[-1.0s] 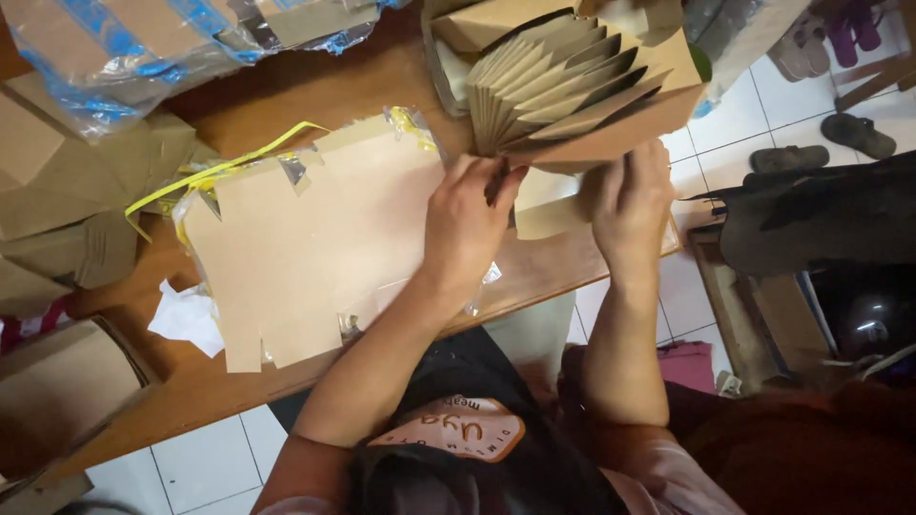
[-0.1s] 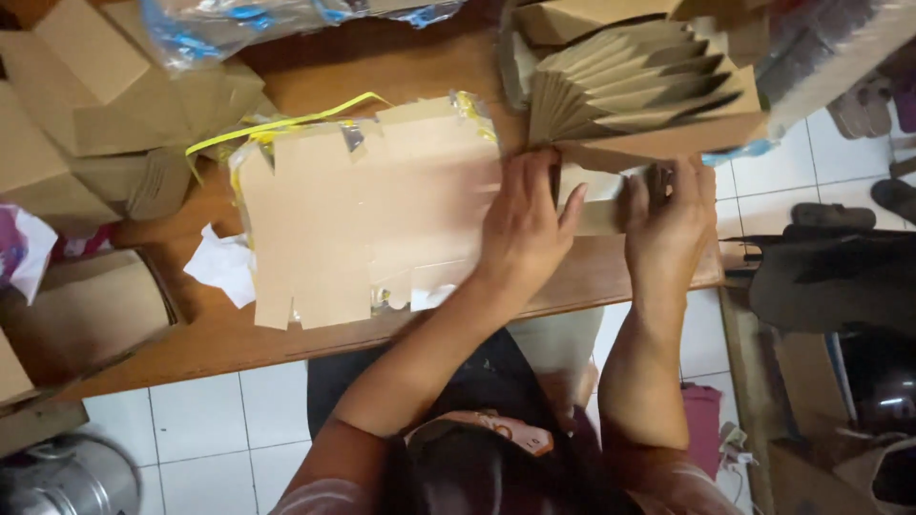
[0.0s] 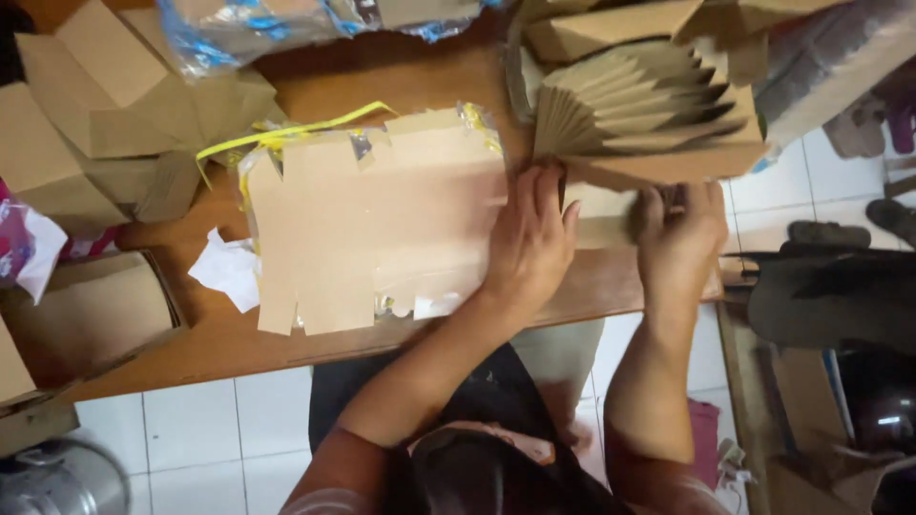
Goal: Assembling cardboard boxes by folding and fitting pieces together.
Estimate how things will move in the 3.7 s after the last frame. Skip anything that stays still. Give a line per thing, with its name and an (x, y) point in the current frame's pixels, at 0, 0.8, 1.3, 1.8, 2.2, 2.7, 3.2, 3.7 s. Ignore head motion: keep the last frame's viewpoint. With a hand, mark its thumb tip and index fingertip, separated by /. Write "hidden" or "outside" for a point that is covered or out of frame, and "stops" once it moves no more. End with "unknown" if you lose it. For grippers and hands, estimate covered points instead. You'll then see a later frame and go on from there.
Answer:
nested stack of folded cardboard boxes: (641, 122) (650, 137) (644, 143) stops
left hand: (579, 204)/(556, 168) (556, 198)/(545, 145) (583, 237)/(519, 175) (343, 313)/(320, 275) (330, 298)/(309, 255) (338, 300)/(309, 255) (343, 340)/(344, 308) (333, 331)/(335, 294)
right hand: (650, 195)/(667, 193) (644, 197)/(640, 167) (665, 249)/(688, 254) (377, 329)/(353, 299) (365, 326)/(336, 271) (363, 328)/(341, 277) (363, 336)/(343, 310) (344, 332)/(335, 304)

